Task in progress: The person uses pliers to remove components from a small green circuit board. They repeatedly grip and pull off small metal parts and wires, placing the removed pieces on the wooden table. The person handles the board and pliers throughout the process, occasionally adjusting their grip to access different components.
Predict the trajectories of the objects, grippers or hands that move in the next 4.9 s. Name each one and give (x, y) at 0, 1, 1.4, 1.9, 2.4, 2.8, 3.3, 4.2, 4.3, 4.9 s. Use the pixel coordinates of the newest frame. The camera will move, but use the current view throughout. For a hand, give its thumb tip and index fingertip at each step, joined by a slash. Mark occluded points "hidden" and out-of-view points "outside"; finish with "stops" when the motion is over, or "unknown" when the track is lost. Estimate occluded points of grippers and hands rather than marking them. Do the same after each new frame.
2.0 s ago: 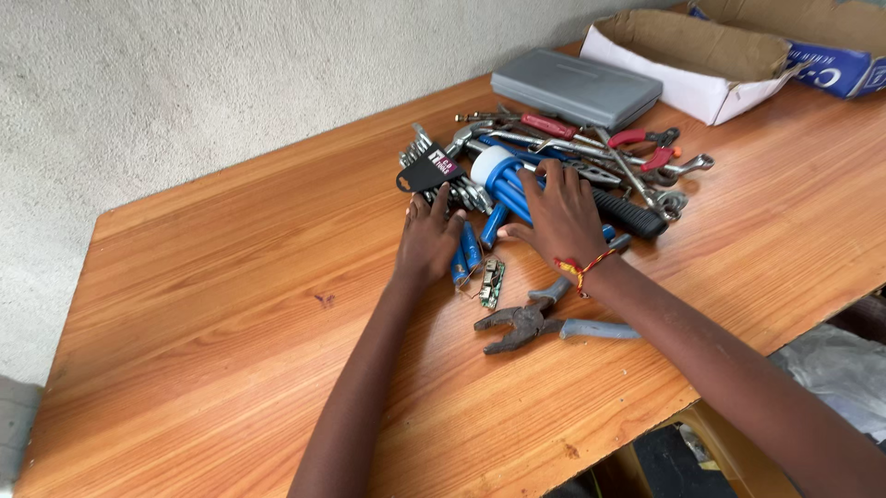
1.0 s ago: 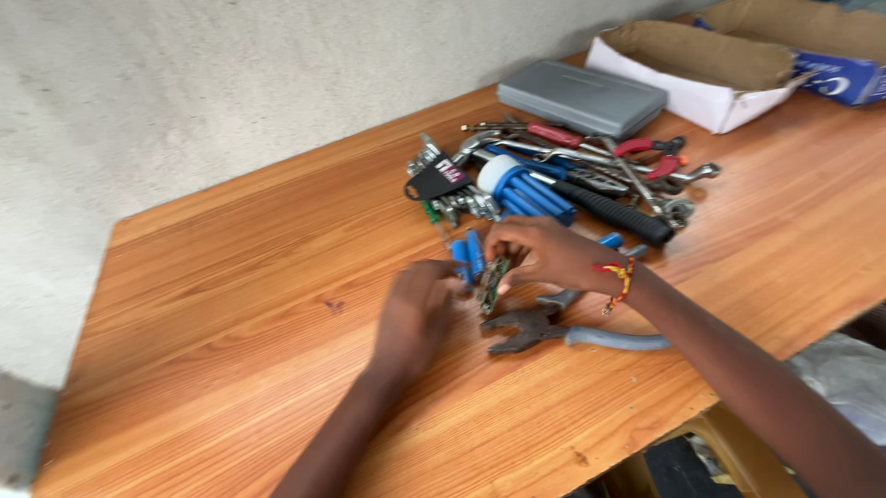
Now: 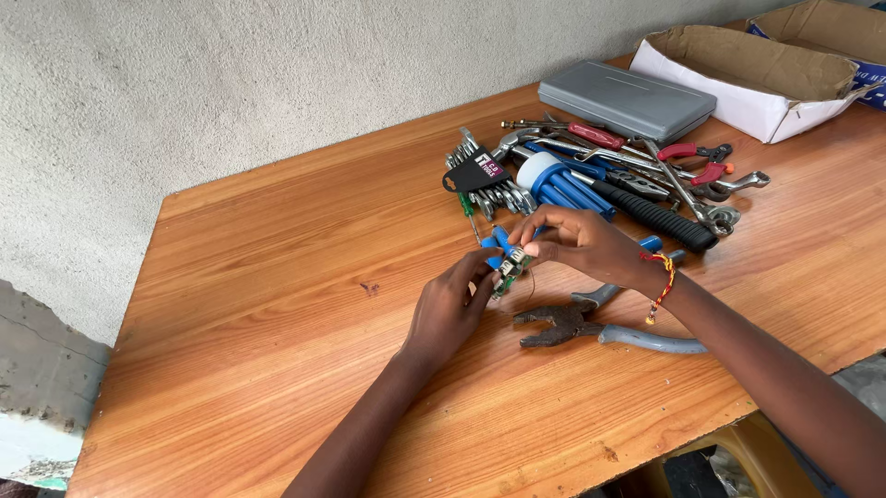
small green circuit board: (511, 270) (526, 283) (517, 260) (491, 252) (489, 254) (482, 251) (473, 239) (479, 246) (485, 250) (493, 255)
grey-handled pliers: (579, 322) (579, 322) (579, 322) (582, 318) (571, 298) (572, 299) (585, 294) (545, 299) (540, 297) (527, 304)
blue cylindrical battery: (491, 253) (489, 261) (490, 253) (484, 246) (487, 257) (489, 257) (482, 244) stops
left hand: (498, 278)/(493, 252) (481, 267)/(478, 252) (510, 285)/(496, 271) (476, 260)/(478, 263) (476, 265)/(478, 266) (470, 262)/(473, 264) (460, 253)/(466, 255) (467, 258)/(465, 262) (469, 260)/(470, 263) (470, 260)/(473, 262)
right hand: (532, 252)/(526, 246) (530, 254)/(522, 247) (533, 246)/(524, 235) (617, 370)/(585, 270) (621, 330)/(604, 273) (631, 320)/(604, 280) (651, 316)/(629, 303) (612, 325)/(590, 316) (605, 322)/(584, 312) (583, 331)/(566, 310)

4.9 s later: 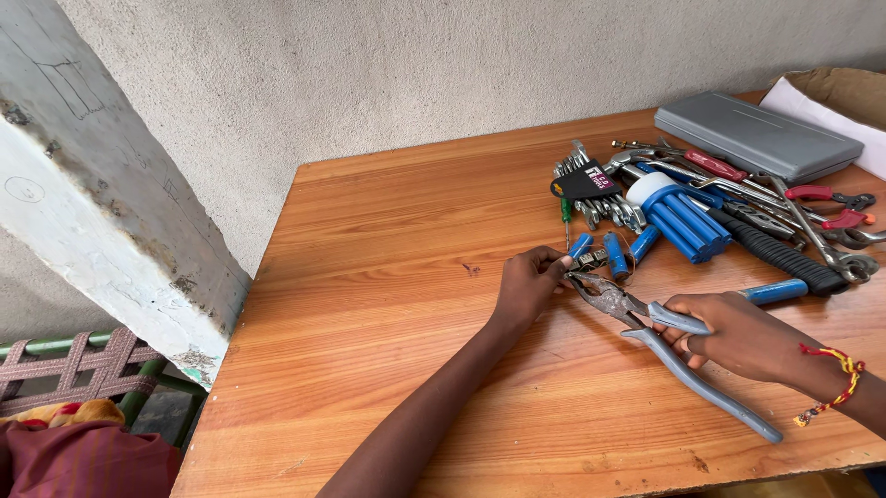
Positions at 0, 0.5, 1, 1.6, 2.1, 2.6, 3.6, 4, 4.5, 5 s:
small green circuit board: (590, 260) (591, 268) (592, 267) (593, 270) (594, 275) (592, 269) (602, 263) (601, 263) (604, 266) (599, 279)
grey-handled pliers: (624, 307) (623, 313) (617, 315) (618, 316) (608, 322) (603, 317) (603, 312) (600, 316) (602, 318) (602, 323)
right hand: (677, 345)/(659, 324) (659, 348)/(662, 342) (658, 348)/(653, 339) (654, 351)/(651, 345) (652, 354)/(641, 351) (647, 359)/(627, 352) (646, 378)/(608, 353) (639, 382)/(605, 358) (644, 388)/(611, 364) (645, 387)/(611, 367)

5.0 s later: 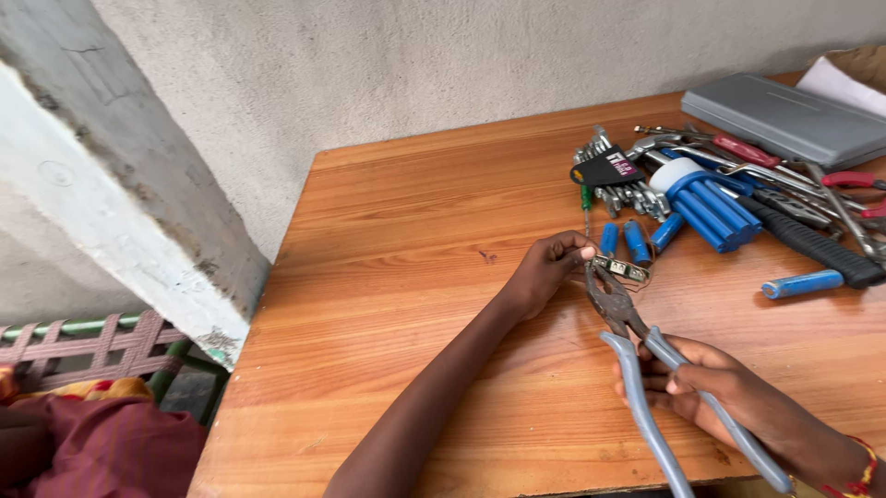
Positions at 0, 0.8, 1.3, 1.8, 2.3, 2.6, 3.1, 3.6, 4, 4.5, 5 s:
blue cylindrical battery: (609, 241) (608, 241) (612, 242) (614, 243) (614, 246) (615, 248) (611, 259) stops
right hand: (665, 378)/(630, 357) (663, 376)/(625, 348) (670, 380)/(630, 356) (671, 381)/(632, 359) (666, 379)/(632, 351) (669, 387)/(636, 356) (687, 410)/(641, 360) stops

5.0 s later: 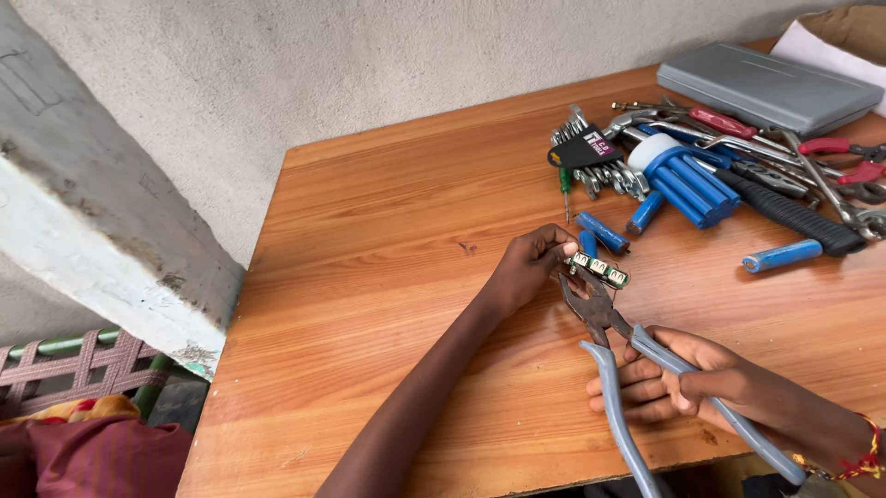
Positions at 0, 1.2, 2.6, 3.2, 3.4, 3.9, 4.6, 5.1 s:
small green circuit board: (598, 268) (610, 264) (652, 304) (620, 252) (621, 256) (616, 262) (622, 268) (619, 269)
grey-handled pliers: (599, 314) (646, 347) (625, 351) (662, 361) (671, 330) (678, 311) (669, 315) (672, 321)
blue cylindrical battery: (588, 243) (587, 237) (595, 243) (580, 228) (568, 232) stops
left hand: (571, 245)/(577, 251) (585, 244)/(580, 249) (647, 325)/(636, 281) (605, 258)/(598, 240) (608, 259)/(596, 245) (602, 264)/(602, 243) (606, 265)/(615, 243) (599, 278)/(616, 243)
right hand: (675, 399)/(608, 339) (699, 435)/(664, 386) (665, 390)/(635, 375) (730, 444)/(683, 392) (732, 404)/(698, 368) (734, 365)/(698, 338) (736, 353)/(690, 344) (743, 379)/(695, 349)

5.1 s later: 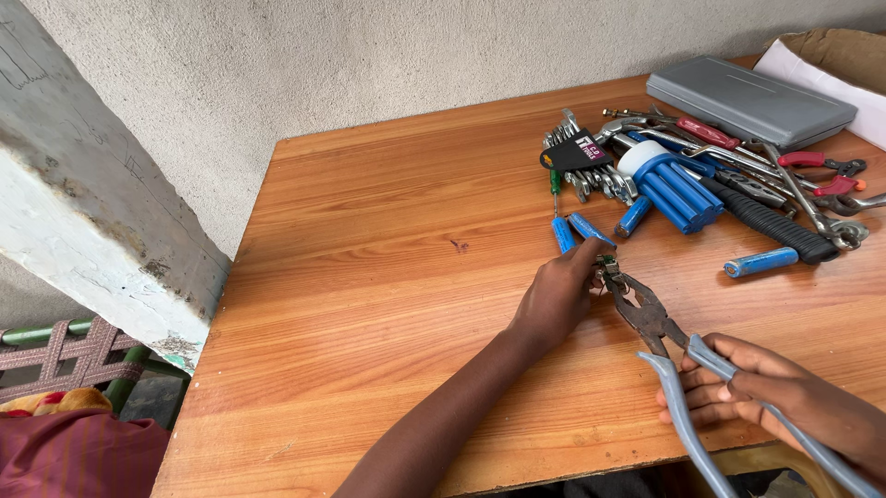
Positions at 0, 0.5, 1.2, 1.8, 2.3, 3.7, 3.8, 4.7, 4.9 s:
small green circuit board: (608, 271) (615, 262) (619, 257) (592, 225) (582, 223) (586, 231) (595, 228) (602, 236) (602, 239)
grey-handled pliers: (655, 324) (662, 322) (662, 334) (648, 292) (658, 287) (638, 290) (639, 285) (649, 293) (653, 301)
blue cylindrical battery: (563, 235) (563, 235) (592, 270) (587, 258) (584, 265) (580, 282) (583, 279) stops
left hand: (588, 280)/(606, 246) (634, 274)/(617, 249) (623, 262)/(598, 251) (582, 226)/(563, 222) (584, 220)/(569, 219) (588, 242)/(573, 233) (592, 247)/(586, 221) (595, 253)/(582, 248) (588, 247)/(579, 243)
right hand: (720, 381)/(676, 352) (721, 378)/(681, 352) (674, 376)/(646, 371) (659, 341)/(640, 322) (671, 346)/(644, 311) (666, 344)/(629, 307) (669, 339)/(628, 300) (668, 358)/(637, 310) (673, 360)/(645, 322)

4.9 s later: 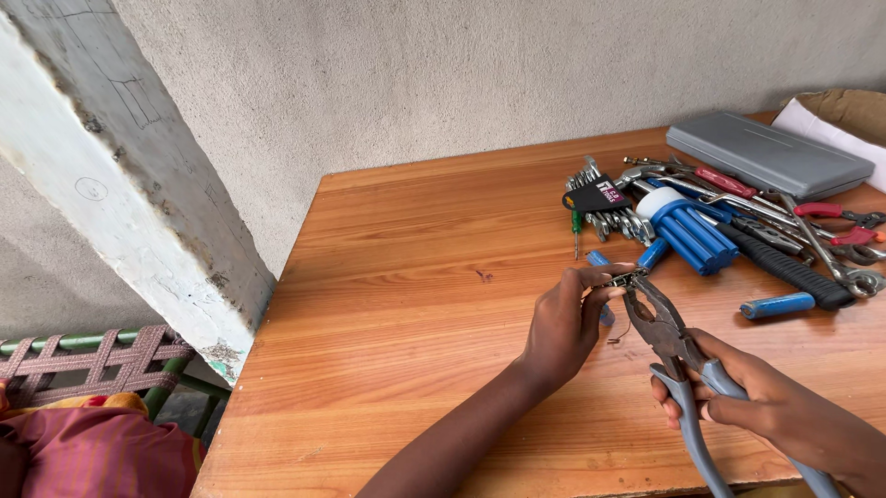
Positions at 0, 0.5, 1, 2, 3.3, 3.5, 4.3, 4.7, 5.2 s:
small green circuit board: (619, 279) (630, 285) (628, 282) (598, 277) (523, 266) (517, 264) (546, 281) (564, 292) (574, 301)
grey-handled pliers: (673, 343) (694, 357) (713, 363) (723, 329) (628, 382) (610, 389) (597, 389) stops
blue cylindrical battery: (606, 315) (613, 318) (618, 326) (596, 310) (582, 300) stops
small metal USB port: hidden hidden (655, 301) (683, 272) (574, 350) (567, 360) (538, 398) stops
left hand: (606, 287)/(597, 282) (620, 290)/(608, 277) (634, 287)/(615, 276) (581, 257)/(578, 258) (509, 229)/(522, 238) (503, 232)/(514, 239) (543, 248)/(550, 255) (565, 255)/(563, 268) (576, 269)/(562, 278)
right hand: (693, 402)/(666, 364) (731, 429)/(680, 372) (758, 430)/(698, 375) (756, 399)/(713, 343) (649, 424)/(625, 360) (626, 428)/(592, 369) outside outside (760, 430)/(758, 378)

